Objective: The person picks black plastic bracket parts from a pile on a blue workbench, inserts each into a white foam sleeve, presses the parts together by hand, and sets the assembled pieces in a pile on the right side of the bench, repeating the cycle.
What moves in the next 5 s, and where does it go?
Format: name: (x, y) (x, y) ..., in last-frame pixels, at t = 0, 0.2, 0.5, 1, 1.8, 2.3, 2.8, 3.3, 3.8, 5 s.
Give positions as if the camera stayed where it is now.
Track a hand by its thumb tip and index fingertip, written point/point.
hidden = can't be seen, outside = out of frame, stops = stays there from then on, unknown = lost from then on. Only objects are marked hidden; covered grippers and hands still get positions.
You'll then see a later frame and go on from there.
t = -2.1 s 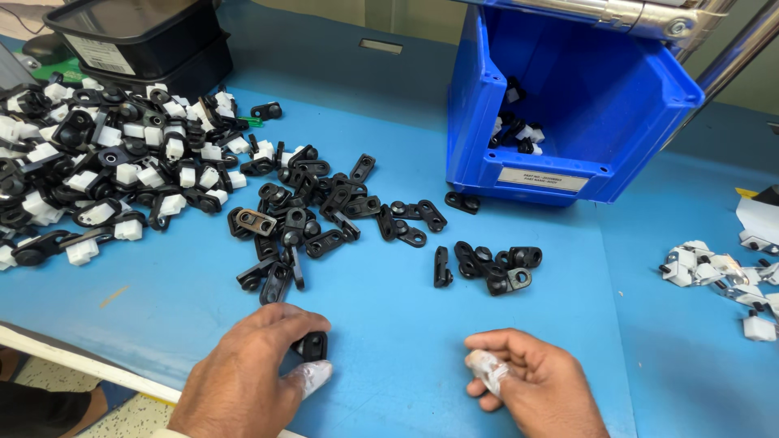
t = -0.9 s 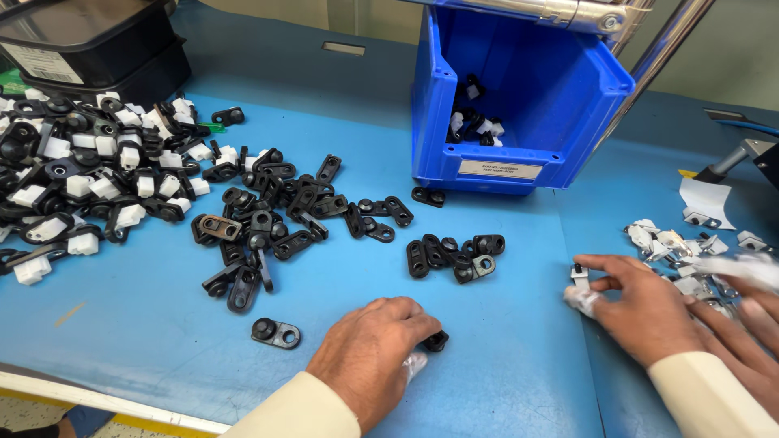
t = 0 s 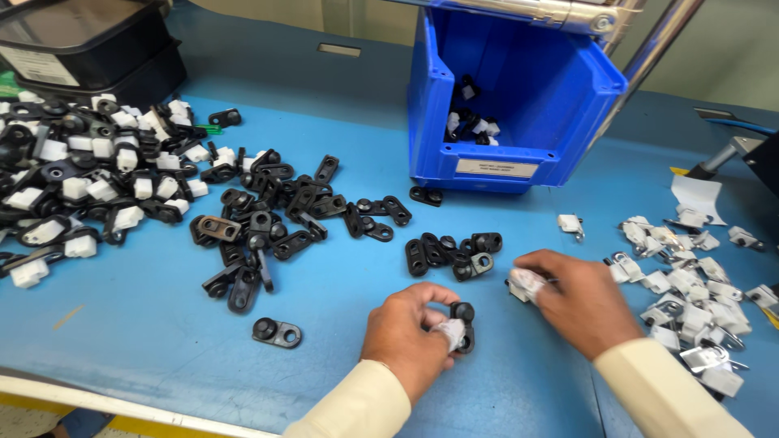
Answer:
black plastic bracket: (463, 326) (474, 320) (478, 341) (471, 354) (495, 347) (492, 343) (493, 336) (494, 330) (486, 339) (495, 350)
white block with metal clip: (523, 285) (520, 286) (523, 295) (517, 314) (509, 337) (503, 338) (506, 339) (505, 330) (497, 328) (502, 332)
left hand: (442, 337)/(456, 309) (455, 333)/(473, 307) (452, 340)/(477, 303) (467, 332)/(473, 322) (484, 342)/(477, 324) (486, 334)/(468, 331) (476, 347)/(477, 334) (494, 350)/(481, 326) (472, 332)/(463, 325) (478, 336)/(464, 340)
right hand: (524, 283)/(520, 261) (530, 305)/(515, 266) (525, 307)/(529, 287) (531, 326)/(518, 288) (507, 335)/(517, 324) (503, 351)/(511, 323) (499, 350)/(508, 324) (520, 341)/(506, 317) (511, 335)/(497, 313) (506, 348)/(515, 315)

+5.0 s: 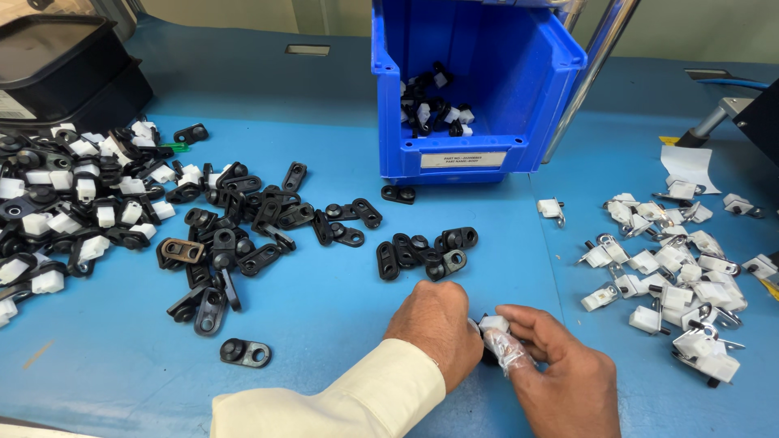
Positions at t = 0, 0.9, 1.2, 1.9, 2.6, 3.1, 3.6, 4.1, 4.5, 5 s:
black plastic bracket: (484, 344) (484, 350) (474, 325) (472, 319) (468, 318) (451, 314) (470, 330) (459, 322) (447, 328) (447, 320)
white block with metal clip: (493, 325) (488, 324) (487, 320) (489, 310) (479, 317) (461, 308) (472, 313) (467, 319) (455, 326) (439, 315)
left hand: (466, 332)/(452, 337) (463, 340)/(457, 327) (481, 345)/(468, 315) (468, 340)/(462, 335) (468, 336)/(457, 330) (465, 333)/(459, 293) (469, 357)/(474, 299) (449, 359)/(468, 309) (435, 358)/(449, 312) (430, 341)/(426, 300)
right hand: (498, 341)/(506, 306) (489, 334)/(490, 311) (503, 325)/(488, 305) (502, 307)/(485, 309) (486, 312)/(477, 318) (496, 319)/(483, 299) (486, 321)/(490, 336) (489, 325)/(475, 335) (476, 324)/(462, 341) (486, 326)/(473, 338)

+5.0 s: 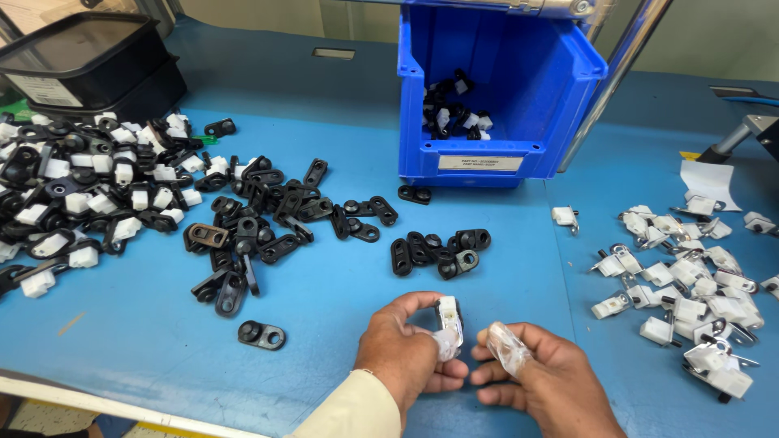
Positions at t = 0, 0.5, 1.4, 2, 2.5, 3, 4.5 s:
black plastic bracket: (455, 321) (462, 311) (453, 304) (458, 301) (454, 302) (459, 304) (487, 319)
white block with metal clip: (448, 316) (470, 312) (462, 302) (467, 306) (462, 299) (468, 306) (475, 318)
left hand: (437, 341)/(436, 301) (462, 343)/(464, 304) (457, 332)/(455, 295) (455, 343)/(459, 298) (458, 333)/(451, 293) (461, 331)/(452, 305) (471, 323)/(475, 324)
right hand: (495, 331)/(481, 342) (493, 345)/(478, 336) (489, 331)/(478, 331) (492, 334)/(476, 323) (498, 339)/(485, 328) (501, 339)/(486, 328) (520, 307)/(496, 327)

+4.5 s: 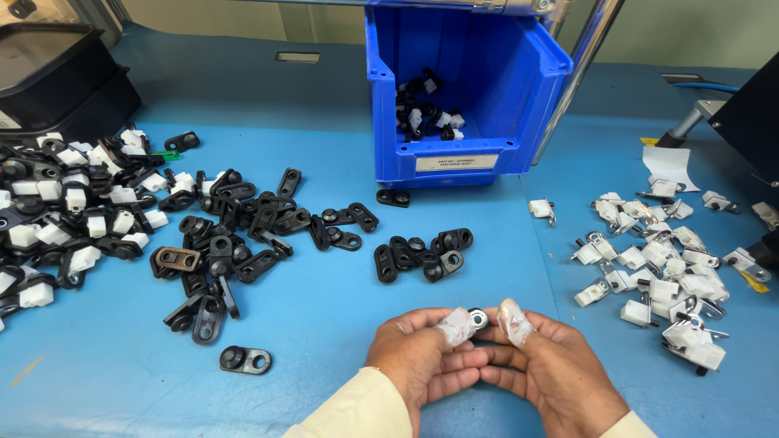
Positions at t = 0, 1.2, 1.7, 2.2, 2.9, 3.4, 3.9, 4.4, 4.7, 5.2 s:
black plastic bracket: (477, 320) (476, 316) (461, 332) (468, 336) (457, 329) (431, 122) stops
white block with metal clip: (466, 321) (467, 320) (476, 334) (484, 325) (480, 310) (440, 115) stops
black plastic bracket: (385, 263) (385, 263) (385, 263) (385, 263) (385, 263) (385, 263) (387, 262) (395, 292) (412, 320) (404, 328)
white block with metal clip: (590, 294) (590, 294) (590, 294) (590, 294) (590, 294) (600, 291) (608, 289) (529, 304) (513, 302) (515, 285)
left hand: (459, 322)/(463, 322) (458, 324)/(457, 318) (468, 340)/(467, 331) (487, 360)/(469, 299) (454, 344)/(461, 310) (384, 317)/(386, 304) (377, 264)/(376, 222) (372, 305)/(375, 301) (394, 333)/(401, 337) (401, 309)/(395, 304)
right hand: (505, 301)/(483, 322) (504, 346)/(505, 312) (505, 333)/(494, 318) (512, 315)/(498, 322) (507, 312)/(489, 311) (518, 147)/(508, 142) (602, 298)/(602, 268) (540, 308)/(538, 285) (525, 312)/(512, 279) (508, 296)/(522, 275)

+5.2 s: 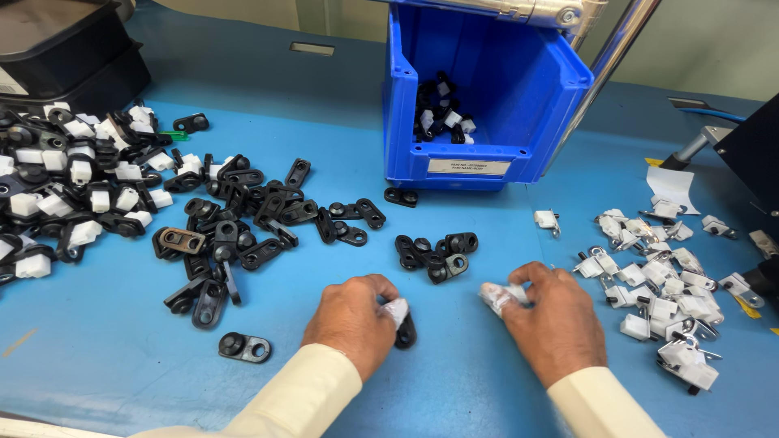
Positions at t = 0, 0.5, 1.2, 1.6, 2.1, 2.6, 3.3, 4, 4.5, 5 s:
black plastic bracket: (403, 327) (418, 344) (438, 353) (447, 360) (451, 360) (481, 353) (465, 347) (471, 340) (472, 336) (474, 331)
white block with metal clip: (514, 293) (532, 341) (515, 330) (527, 332) (520, 333) (498, 337) (476, 350) (482, 336) stops
left hand: (399, 309)/(393, 303) (418, 318)/(409, 321) (428, 341)/(426, 334) (433, 348)/(434, 338) (444, 346)/(436, 340) (462, 339)/(452, 349) (452, 345)/(451, 340) (462, 359)/(463, 324) (478, 358)/(454, 330) (470, 353)/(448, 307)
right hand: (504, 303)/(520, 284) (510, 348)/(535, 332) (499, 349)/(521, 324) (523, 342)/(525, 304) (525, 353)/(531, 311) (500, 356)/(508, 321) (488, 373)/(473, 330) (486, 347)/(486, 326) (499, 330)/(485, 318) (489, 330)/(480, 319)

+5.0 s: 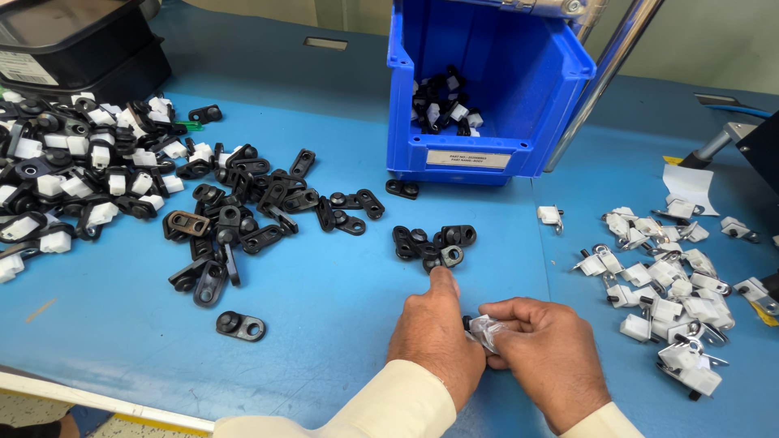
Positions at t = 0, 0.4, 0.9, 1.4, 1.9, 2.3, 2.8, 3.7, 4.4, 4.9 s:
black plastic bracket: (469, 325) (468, 327) (468, 327) (468, 326) (457, 319) (449, 313) (469, 319) (457, 335) (451, 331) (453, 330)
white block with metal clip: (481, 326) (485, 325) (484, 322) (479, 322) (478, 324) (465, 312) (478, 315) (465, 331) stops
left hand: (467, 347)/(448, 301) (474, 350)/(464, 319) (456, 353)/(452, 341) (457, 334)/(458, 344) (468, 343)/(457, 339) (456, 344)/(447, 293) (467, 347)/(476, 297) (453, 363)/(465, 314) (446, 359)/(454, 303) (448, 356)/(458, 311)
right hand: (489, 326)/(481, 315) (501, 320)/(483, 316) (494, 330)/(480, 320) (488, 323)/(480, 321) (487, 320)/(479, 313) (473, 317)/(463, 297) (503, 308)/(488, 334) (479, 328)/(475, 346) stops

